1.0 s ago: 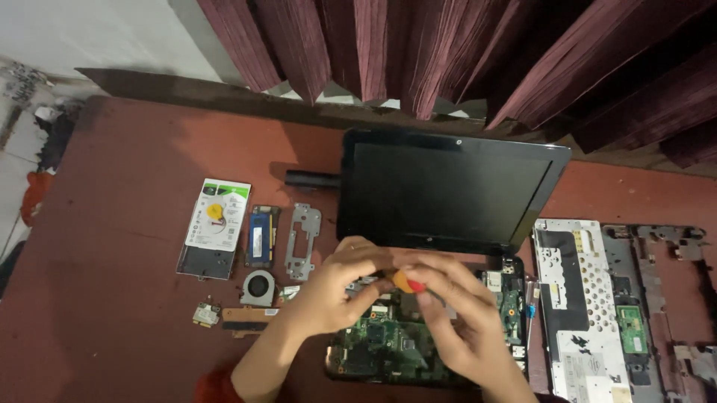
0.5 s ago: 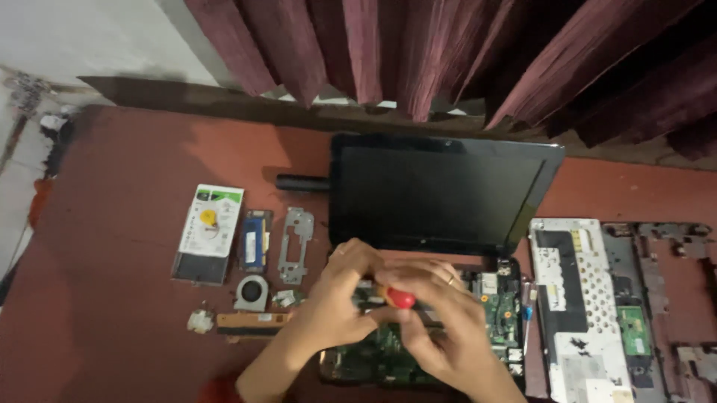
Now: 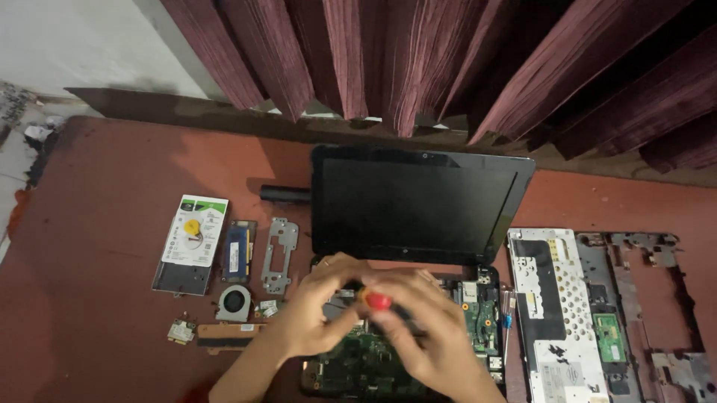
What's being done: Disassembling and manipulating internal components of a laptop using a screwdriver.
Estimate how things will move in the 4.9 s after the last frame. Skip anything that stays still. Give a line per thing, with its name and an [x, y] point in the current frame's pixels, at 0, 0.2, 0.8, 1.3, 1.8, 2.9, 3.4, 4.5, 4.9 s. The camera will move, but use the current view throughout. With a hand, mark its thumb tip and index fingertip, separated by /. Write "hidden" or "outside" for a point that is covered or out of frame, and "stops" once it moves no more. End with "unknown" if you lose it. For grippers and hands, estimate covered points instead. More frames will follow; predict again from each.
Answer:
orange screwdriver with red cap: [372, 299] [382, 308] [387, 293] [400, 292] [421, 279] [385, 309] [392, 323] [380, 317] [385, 327]
left hand: [372, 306]/[378, 287] [378, 302]/[374, 292] [366, 304]/[363, 285] [353, 302]/[352, 288] [299, 332]/[299, 331] [284, 347]/[281, 334] [275, 345]/[276, 325] [292, 323]/[295, 308] [374, 325]/[403, 304]
right hand: [375, 315]/[367, 287] [378, 321]/[369, 291] [386, 305]/[381, 275] [418, 305]/[407, 288] [447, 288]/[454, 282] [390, 315]/[399, 292] [385, 326]/[395, 310] [384, 347]/[373, 344] [376, 345]/[373, 332]

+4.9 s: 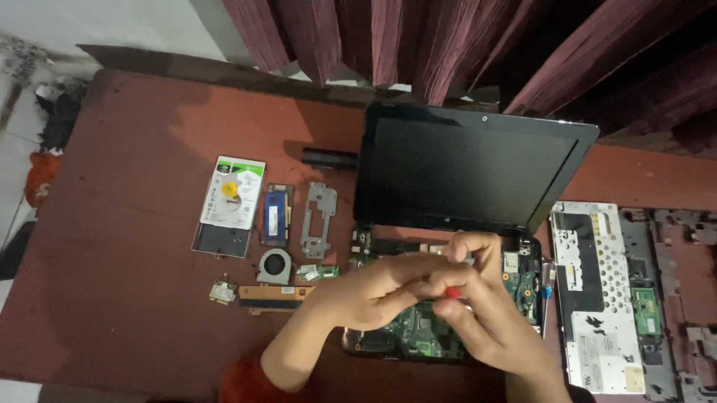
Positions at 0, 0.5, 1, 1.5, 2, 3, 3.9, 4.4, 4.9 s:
orange screwdriver with red cap: [448, 291] [441, 281] [443, 276] [444, 275] [442, 289] [456, 285] [483, 277] [560, 341] [554, 360]
left hand: [431, 290]/[460, 270] [435, 294]/[439, 271] [427, 285]/[448, 268] [434, 283]/[436, 267] [441, 287]/[435, 275] [433, 280]/[442, 282] [411, 281]/[405, 273] [334, 309]/[331, 306] [335, 311]/[330, 297]
right hand: [442, 308]/[432, 296] [436, 297]/[434, 268] [446, 292]/[446, 266] [453, 293]/[453, 260] [434, 310]/[435, 273] [458, 295]/[445, 273] [488, 282]/[505, 269] [565, 340]/[581, 339] [556, 368]/[582, 354]

